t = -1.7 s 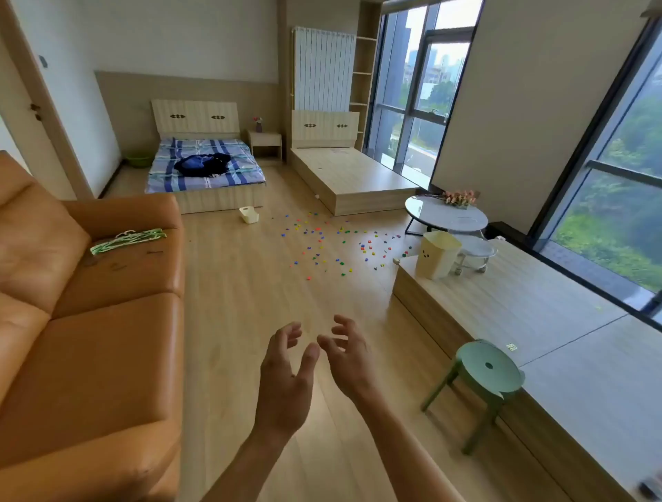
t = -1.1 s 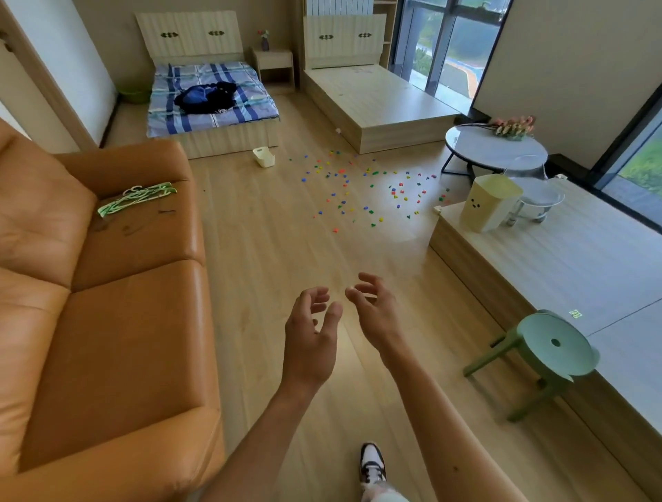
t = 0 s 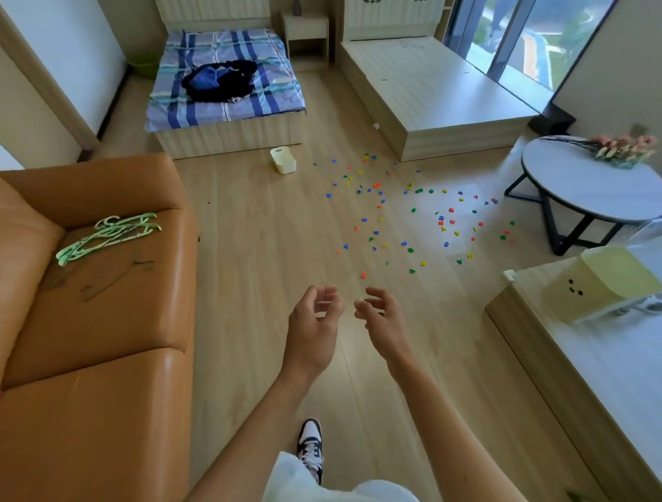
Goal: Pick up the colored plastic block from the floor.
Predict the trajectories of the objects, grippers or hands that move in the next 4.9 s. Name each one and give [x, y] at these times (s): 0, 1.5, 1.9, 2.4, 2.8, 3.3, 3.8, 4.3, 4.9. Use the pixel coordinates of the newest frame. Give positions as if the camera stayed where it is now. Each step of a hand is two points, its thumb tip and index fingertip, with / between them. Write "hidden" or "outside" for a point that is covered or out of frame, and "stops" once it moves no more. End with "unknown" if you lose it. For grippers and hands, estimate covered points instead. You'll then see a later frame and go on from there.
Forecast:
handful of colored plastic number blocks: hidden hidden [350, 211] [347, 227] [346, 238] [344, 251] [346, 249] [347, 247] [364, 224]
handful of colored plastic number blocks: [363, 275] [363, 275] [363, 275] [363, 275] [362, 275] [361, 272] [377, 259] [389, 262] [387, 251]
left hand: [340, 297]/[342, 291] [365, 152]/[364, 154] [357, 211]/[356, 212] [341, 251]/[345, 249] [339, 253]/[342, 252] [344, 252]/[349, 250] [350, 246]/[348, 243] [348, 249]/[347, 245] [369, 220]/[368, 223]
right hand: [357, 301]/[363, 289] [367, 163]/[372, 165] [366, 228]/[369, 226] [361, 270]/[363, 265] [364, 277]/[363, 271] [361, 270]/[360, 269] [376, 255]/[375, 254] [387, 260]/[391, 262] [388, 248]/[385, 248]

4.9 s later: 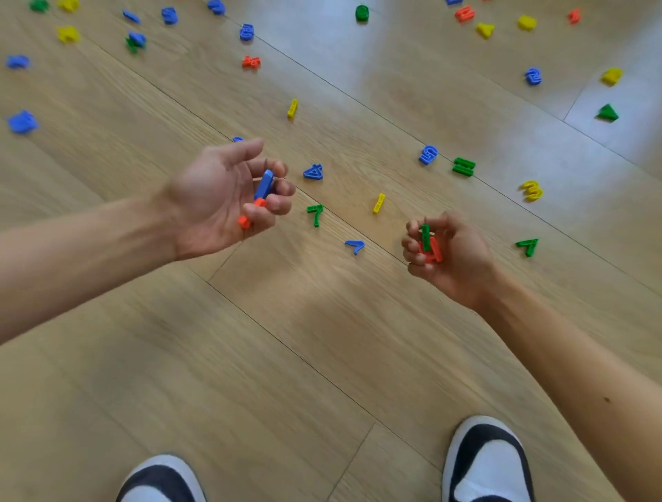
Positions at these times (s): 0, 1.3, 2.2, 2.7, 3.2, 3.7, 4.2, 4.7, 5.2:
handful of colored plastic number blocks: [259, 197] [310, 188] [320, 175] [317, 170] [271, 167] [259, 187] [250, 203] [348, 196] [431, 147]
handful of colored plastic number blocks: [429, 243] [404, 223] [386, 199] [401, 214] [434, 231] [401, 250] [474, 249] [533, 248] [589, 215]
left hand: [269, 150]/[278, 176] [315, 166]/[314, 190] [322, 172]/[311, 156] [319, 166]/[309, 156] [279, 152]/[292, 156] [220, 193]/[214, 196] [255, 204]/[243, 205] [381, 181]/[356, 206] [456, 125]/[438, 146]
right hand: [422, 224]/[414, 235] [392, 209]/[389, 208] [378, 198]/[379, 197] [388, 188]/[394, 210] [428, 196]/[424, 214] [384, 214]/[387, 243] [452, 214]/[479, 257] [513, 241]/[543, 239] [595, 197]/[573, 203]

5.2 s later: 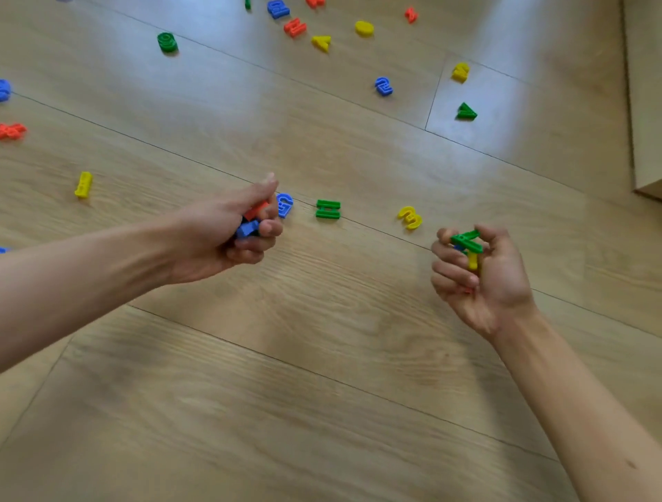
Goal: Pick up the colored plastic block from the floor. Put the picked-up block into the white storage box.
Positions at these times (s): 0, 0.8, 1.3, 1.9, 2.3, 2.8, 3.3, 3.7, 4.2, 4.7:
handful of colored plastic number blocks: [251, 220] hidden hidden [275, 217] [253, 198] [216, 165] outside hidden hidden hidden
handful of colored plastic number blocks: [468, 247] [406, 212] [401, 215] [403, 215] [393, 203] [352, 192] outside hidden hidden hidden
left hand: [282, 180]/[262, 217] [300, 202]/[285, 190] [302, 203]/[288, 194] [296, 205]/[278, 208] [339, 210]/[337, 197] [217, 128]/[233, 142] unknown
right hand: [468, 227]/[448, 239] [404, 205]/[424, 204] [395, 213]/[409, 201] [397, 208]/[410, 209] [387, 197]/[379, 195] [331, 151]/[318, 165] unknown

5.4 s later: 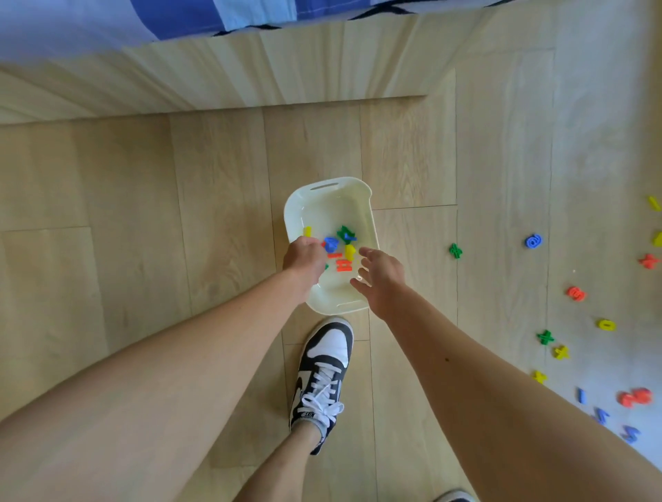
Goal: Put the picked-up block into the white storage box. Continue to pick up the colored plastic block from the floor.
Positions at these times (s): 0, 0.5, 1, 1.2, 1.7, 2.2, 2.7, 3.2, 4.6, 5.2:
handful of blue, green and red plastic blocks: [496, 371] [496, 371] [496, 371] [496, 371] [501, 375] [478, 313] [453, 250] [456, 247] [549, 244] [574, 290]
handful of blue, yellow and green plastic blocks: [464, 416] [464, 416] [464, 416] [464, 416] [489, 409] [516, 402] [535, 370] [540, 373] [565, 344] [567, 335]
left hand: [313, 245]/[322, 241] [404, 338]/[405, 323] [501, 413]/[502, 398] [504, 388]/[516, 381] [506, 379]/[512, 377] [508, 314]/[513, 324] [459, 262]/[454, 250] [468, 252]/[457, 248] [550, 251]/[540, 254] [580, 302]/[584, 278]
right hand: [365, 259]/[356, 251] [513, 400]/[497, 387] [520, 483]/[520, 454] [485, 450]/[484, 431] [471, 433]/[474, 434] [519, 405]/[528, 398] [533, 371]/[543, 368] [534, 371]/[542, 378] [565, 338]/[559, 339] [563, 330]/[572, 334]

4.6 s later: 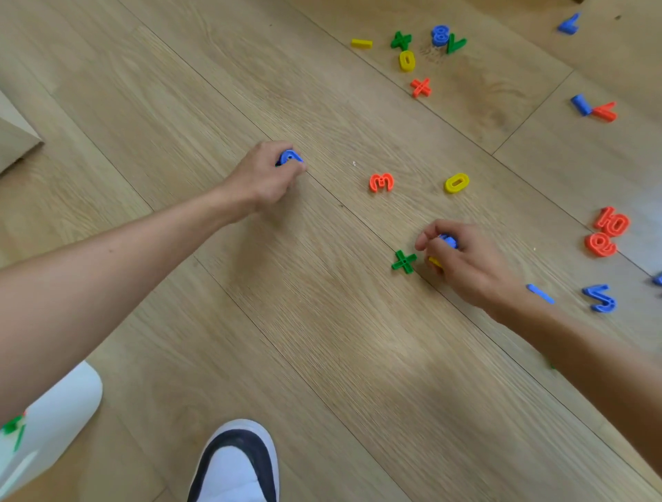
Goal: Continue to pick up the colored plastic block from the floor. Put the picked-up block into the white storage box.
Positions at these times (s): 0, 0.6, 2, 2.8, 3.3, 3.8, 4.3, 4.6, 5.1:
handful of blue, green and red plastic blocks: [290, 158] [387, 181] [384, 226] [549, 300] [529, 286] [179, 294] outside outside hidden
handful of blue, yellow and green plastic blocks: [443, 249] [431, 236] [454, 199] [561, 347] [572, 346] [314, 218] outside outside hidden
left hand: [296, 164]/[295, 176] [401, 186]/[380, 159] [406, 195]/[410, 217] [562, 290]/[550, 281] [541, 277]/[518, 289] [193, 255]/[182, 281] outside outside [207, 237]/[230, 240]
right hand: [429, 242]/[419, 251] [405, 235]/[430, 230] [446, 195]/[466, 191] [575, 358]/[580, 346] [571, 344]/[583, 349] [280, 200]/[301, 222] outside outside [378, 65]/[367, 147]

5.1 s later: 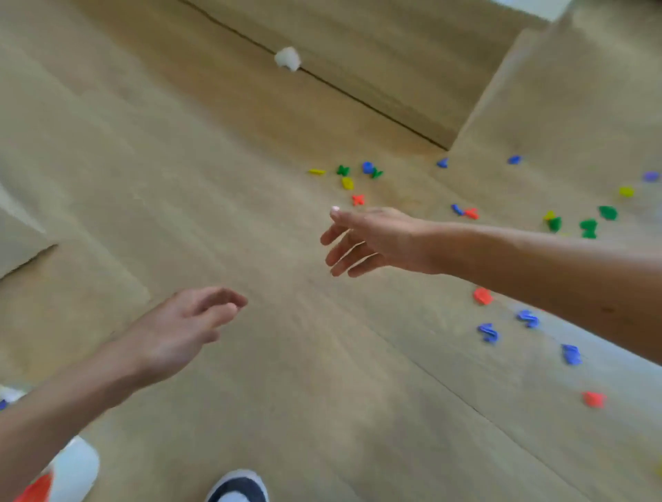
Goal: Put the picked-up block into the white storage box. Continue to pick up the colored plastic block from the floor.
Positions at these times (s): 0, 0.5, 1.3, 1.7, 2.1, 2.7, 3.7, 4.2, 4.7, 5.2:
handful of red and blue plastic number blocks: [593, 400] [593, 400] [608, 400] [617, 401] [561, 372] [493, 337] [494, 284] [497, 282] [488, 282] [509, 268]
handful of blue and yellow plastic number blocks: hidden outside outside outside outside outside [607, 351] [596, 324] [564, 316] [594, 304]
left hand: [232, 308]/[249, 308] [590, 385]/[570, 380] [610, 391]/[614, 400] [633, 389]/[638, 388] [551, 327]/[547, 332] [509, 349]/[502, 333] [515, 293]/[485, 278] [514, 288]/[492, 274] [502, 289]/[488, 265] [523, 258]/[521, 275]
right hand: [332, 212]/[329, 248] outside outside [652, 499]/[656, 477] outside outside [569, 345]/[591, 351] [559, 322]/[567, 318] [525, 312]/[547, 310] [566, 290]/[550, 302]

